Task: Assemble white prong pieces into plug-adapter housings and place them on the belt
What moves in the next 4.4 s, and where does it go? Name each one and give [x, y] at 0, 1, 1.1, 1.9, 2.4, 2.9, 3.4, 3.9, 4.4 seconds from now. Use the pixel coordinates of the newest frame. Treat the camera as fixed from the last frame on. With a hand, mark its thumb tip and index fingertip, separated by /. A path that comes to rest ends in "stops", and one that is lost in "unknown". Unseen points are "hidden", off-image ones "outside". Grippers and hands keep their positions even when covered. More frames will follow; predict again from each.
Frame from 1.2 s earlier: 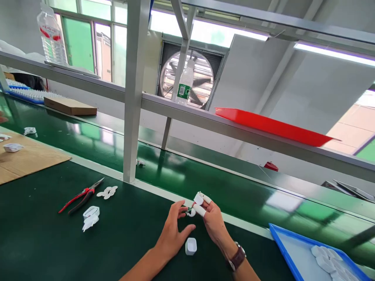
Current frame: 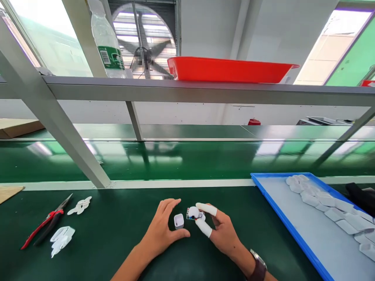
white plug-adapter housing: [179, 222] [180, 211] [181, 211] [183, 219] [183, 220] [184, 220] [185, 224] [186, 222] [187, 221]
white prong piece with circuit board: [194, 213] [196, 213] [198, 212] [192, 221] [191, 223] [191, 222] [192, 225] [192, 222] [193, 222]
left hand: [187, 228]/[181, 207] [182, 218]/[180, 203] [182, 218]/[181, 203] [180, 214]/[188, 209] [180, 217]/[187, 209] [183, 219]/[188, 209] [186, 223]/[192, 213] [186, 218]/[192, 214] [187, 218]/[194, 214]
right hand: [198, 221]/[195, 207] [204, 221]/[196, 210] [205, 220]/[198, 209] [204, 228]/[196, 218] [203, 233]/[193, 221] [203, 230]/[193, 219] [202, 234]/[189, 224] [198, 229]/[191, 220] [199, 230]/[190, 220]

